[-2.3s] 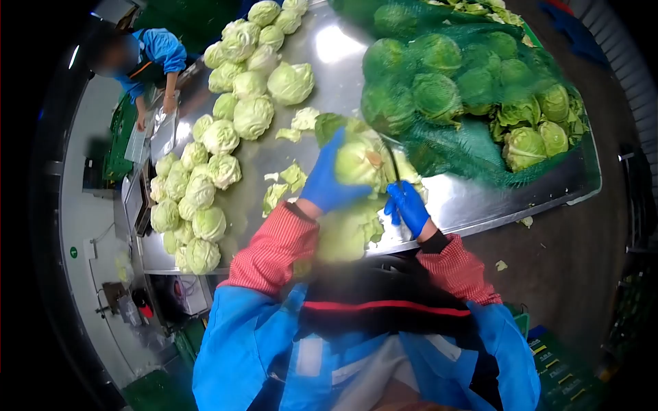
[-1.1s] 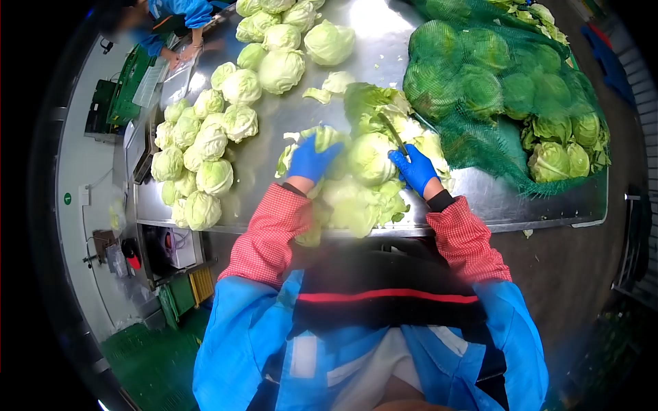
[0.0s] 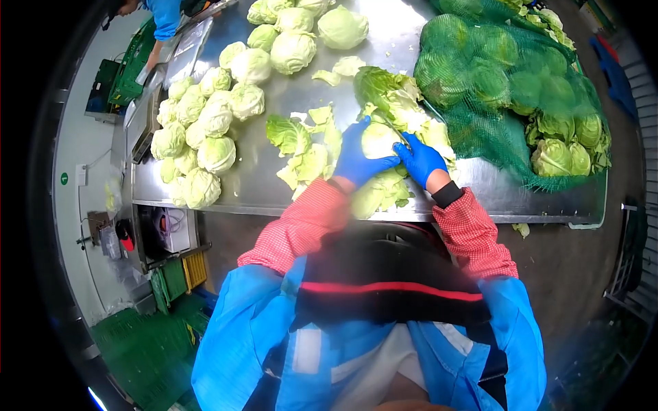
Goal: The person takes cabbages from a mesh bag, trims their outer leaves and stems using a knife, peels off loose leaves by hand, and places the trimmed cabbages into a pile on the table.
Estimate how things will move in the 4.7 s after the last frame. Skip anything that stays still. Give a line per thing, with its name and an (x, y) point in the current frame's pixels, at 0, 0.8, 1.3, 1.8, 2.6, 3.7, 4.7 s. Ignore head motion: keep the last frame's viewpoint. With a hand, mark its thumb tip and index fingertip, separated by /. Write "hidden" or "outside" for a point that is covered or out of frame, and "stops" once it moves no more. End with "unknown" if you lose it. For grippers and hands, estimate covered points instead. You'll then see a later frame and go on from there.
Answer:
pale green cabbage: (378, 144) (380, 132) (359, 130) (370, 139) (379, 142) (369, 142) (376, 144)
knife: (404, 141) (403, 112) (401, 90) hidden hidden hidden (411, 133)
left hand: (391, 158)/(366, 121) (393, 147)/(372, 110) (329, 120)/(355, 101) (384, 156)/(354, 116) (389, 165)/(365, 115) (368, 141)/(355, 110) (366, 129)/(383, 110)
right hand: (398, 147)/(405, 139) (393, 121)/(402, 111) (402, 117)/(403, 111) (403, 153)/(402, 146) (387, 124)/(397, 115) (393, 156)/(394, 130) (396, 152)/(409, 115)

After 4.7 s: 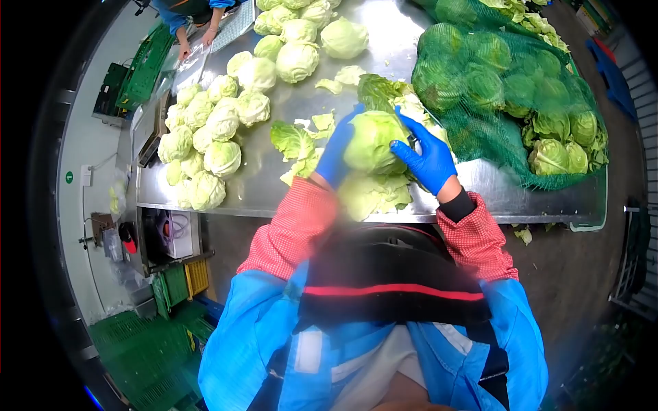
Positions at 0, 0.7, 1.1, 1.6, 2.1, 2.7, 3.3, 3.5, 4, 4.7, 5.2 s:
pale green cabbage: (374, 142) (354, 134) (374, 140) (380, 139) (377, 149) (378, 137) (378, 141) (361, 136) (376, 147) (391, 148) (374, 144)
knife: (407, 132) (433, 120) (404, 162) (395, 142) (413, 121) (436, 131) (409, 119) (435, 121) (409, 169) (428, 127) (433, 121)
left hand: (364, 126)/(381, 111) (316, 120)/(354, 116) (389, 172)/(353, 115) (396, 155)/(359, 121) (391, 170)/(365, 125) (377, 141)/(362, 119) (352, 124)/(371, 120) (326, 118)/(362, 121) (391, 173)/(362, 115) (408, 162)/(376, 131) (388, 164)/(359, 119)
right hand: (393, 149)/(405, 115) (426, 148)/(440, 121) (402, 144)/(392, 163) (410, 157)/(413, 156) (407, 125)/(414, 119) (430, 147)/(432, 141) (402, 153)/(410, 124) (422, 156)/(445, 120) (406, 139)/(400, 165) (428, 141)/(432, 144) (427, 130)/(438, 127)

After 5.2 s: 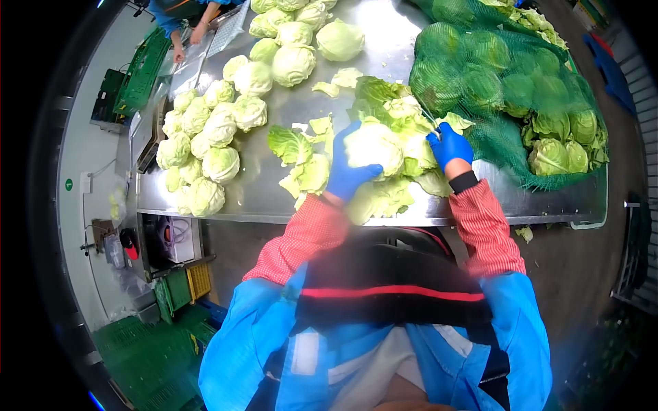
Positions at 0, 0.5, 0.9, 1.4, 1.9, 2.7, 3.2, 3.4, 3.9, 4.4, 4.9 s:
pale green cabbage: (372, 150) (372, 141) (385, 148) (371, 141) (415, 148) (266, 78) (223, 92) stops
pale green cabbage: (481, 88) (481, 88) (481, 88) (481, 88) (481, 88) (481, 88) (481, 88) (481, 88) (485, 89) (483, 87) (531, 118)
knife: (432, 123) (433, 140) (413, 135) (424, 116) (428, 183) (376, 129) (400, 127) (464, 125) (535, 143) (498, 132) (548, 150)
left hand: (386, 170)/(357, 124) (348, 132)/(365, 128) (363, 130)/(370, 113) (334, 124)/(371, 126) (377, 174)/(381, 128) (266, 85)/(256, 74) (237, 59)/(209, 57) (380, 47)/(387, 34) (488, 71)/(491, 54) (506, 97)/(484, 62) (536, 139)/(539, 87)
right hand: (425, 133)/(436, 129) (425, 156)/(429, 153) (397, 166)/(414, 133) (414, 157)/(430, 120) (453, 137)/(412, 126) (370, 136)/(359, 138) (392, 141)/(382, 140) (450, 132)/(437, 126) (528, 141)/(523, 134) (506, 100)/(493, 105) (543, 144)/(550, 142)

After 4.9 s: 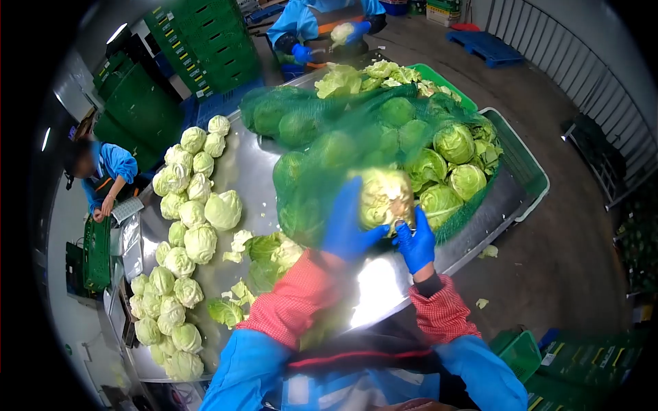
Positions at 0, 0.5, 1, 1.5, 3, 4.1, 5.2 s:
pale green cabbage: (383, 199) (284, 275) (291, 268) (298, 271) (284, 301) (299, 275) (292, 294)
knife: (409, 220) (309, 273) (292, 278) (315, 259) (309, 261) (303, 281) (312, 257)
left hand: (382, 228)/(355, 183) (290, 298)/(253, 266) (298, 286)/(265, 258) (298, 292)/(270, 261) (258, 298)/(262, 287) (297, 286)/(273, 263) (290, 311)/(262, 284)
right hand: (396, 223)/(411, 207) (309, 285)/(308, 281) (309, 291)/(310, 285) (324, 272)/(329, 269) (310, 273)/(314, 259) (320, 294)/(324, 292) (312, 264)/(316, 256)

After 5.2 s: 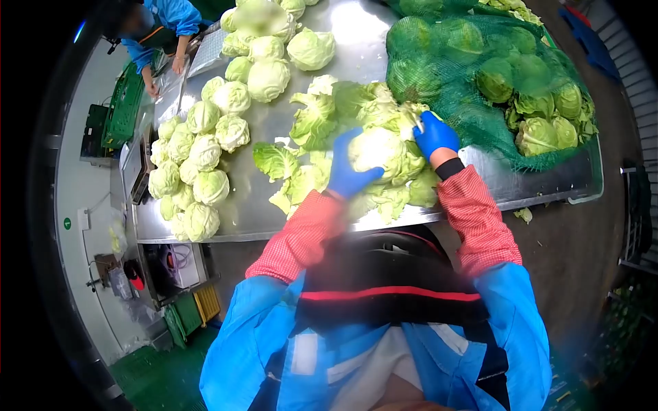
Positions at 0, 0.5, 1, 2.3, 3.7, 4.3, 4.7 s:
pale green cabbage: (376, 154) (385, 129) (384, 139) (381, 148) (387, 148) (375, 154) (385, 119)
knife: (418, 121) (417, 109) (399, 142) (437, 122) hidden (425, 133) (421, 151)
left hand: (382, 169)/(355, 129) (351, 150)/(329, 107) (393, 151)/(363, 111) (386, 162)/(360, 126) (394, 166)/(376, 120) (375, 163)/(361, 127) (341, 132)/(341, 110)
right hand: (415, 128)/(422, 122) (417, 116)/(396, 115) (412, 165)/(414, 156) (427, 134)/(437, 131) (422, 152)/(426, 153) (420, 136)/(427, 134) (425, 116)/(397, 130)

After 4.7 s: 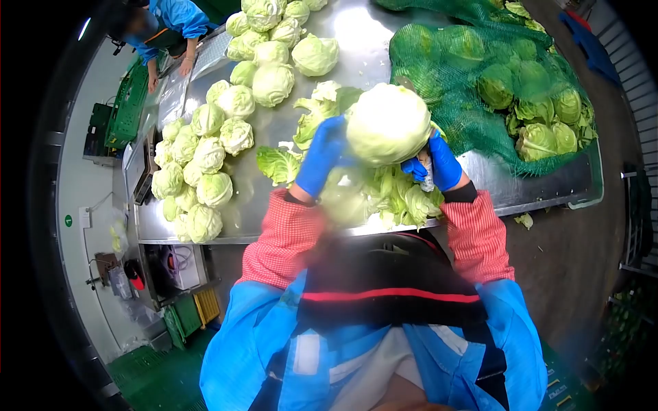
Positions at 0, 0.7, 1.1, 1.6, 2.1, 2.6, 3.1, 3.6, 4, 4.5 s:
pale green cabbage: (388, 124) (420, 136) (422, 137) (400, 142) (391, 138) (394, 137) (385, 136) (387, 157) (402, 148) (399, 150)
knife: (423, 156) (428, 144) (460, 123) (454, 134) (448, 144) (432, 139) (422, 136) (414, 134) (411, 158) hidden
left hand: (345, 137)/(345, 116) (428, 150)/(409, 111) (421, 147)/(406, 111) (405, 158)/(386, 116) (383, 132)/(381, 117) (363, 119)/(386, 116) (343, 125)/(385, 126) (391, 176)/(375, 128) (411, 163)/(390, 121) (411, 168)/(384, 124)
right hand: (427, 123)/(399, 135) (440, 167)/(445, 166) (459, 133)/(462, 136) (418, 133)/(439, 121) (441, 153)/(449, 133) (410, 155)/(427, 119) (425, 164)/(448, 124) (414, 149)/(416, 142) (426, 181)/(428, 181) (414, 149)/(429, 145)

